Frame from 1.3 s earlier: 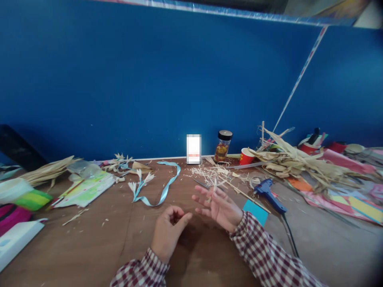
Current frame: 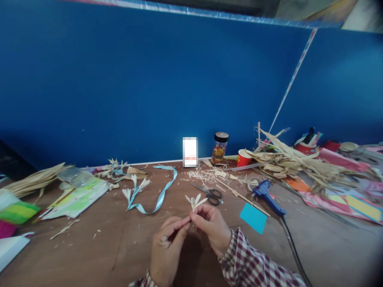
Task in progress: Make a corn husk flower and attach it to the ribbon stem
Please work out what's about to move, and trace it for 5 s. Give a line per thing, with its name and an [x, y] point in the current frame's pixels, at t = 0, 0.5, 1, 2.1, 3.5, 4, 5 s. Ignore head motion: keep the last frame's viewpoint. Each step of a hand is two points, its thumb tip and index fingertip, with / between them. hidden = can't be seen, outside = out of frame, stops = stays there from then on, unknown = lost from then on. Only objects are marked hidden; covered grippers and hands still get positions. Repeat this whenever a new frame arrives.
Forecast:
small corn husk flower: [195, 203] [199, 200] [195, 202] [185, 189] [187, 193] [186, 192] [188, 194]
blue ribbon stem with husk flowers: [133, 198] [133, 198] [134, 197] [161, 184] [180, 191] [177, 192] [182, 191]
left hand: [188, 227]/[192, 221] [116, 219]/[117, 222] [134, 201]/[129, 207] [164, 197]/[158, 194] [184, 207]/[180, 200] [182, 205]/[177, 200] [188, 207]/[182, 200]
right hand: [190, 215]/[193, 217] [194, 209]/[195, 213] [192, 214]/[194, 216] [185, 197]/[185, 199] [185, 201]/[187, 200] [185, 201]/[185, 199] [185, 201]/[185, 203]

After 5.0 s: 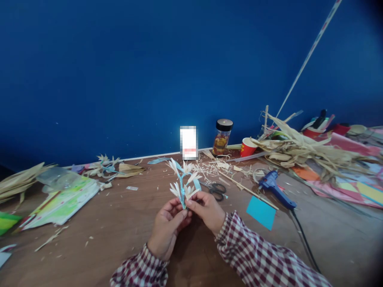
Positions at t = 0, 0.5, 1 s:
left hand: [190, 210]/[183, 201] [190, 210]/[184, 199] [183, 205]/[183, 202]

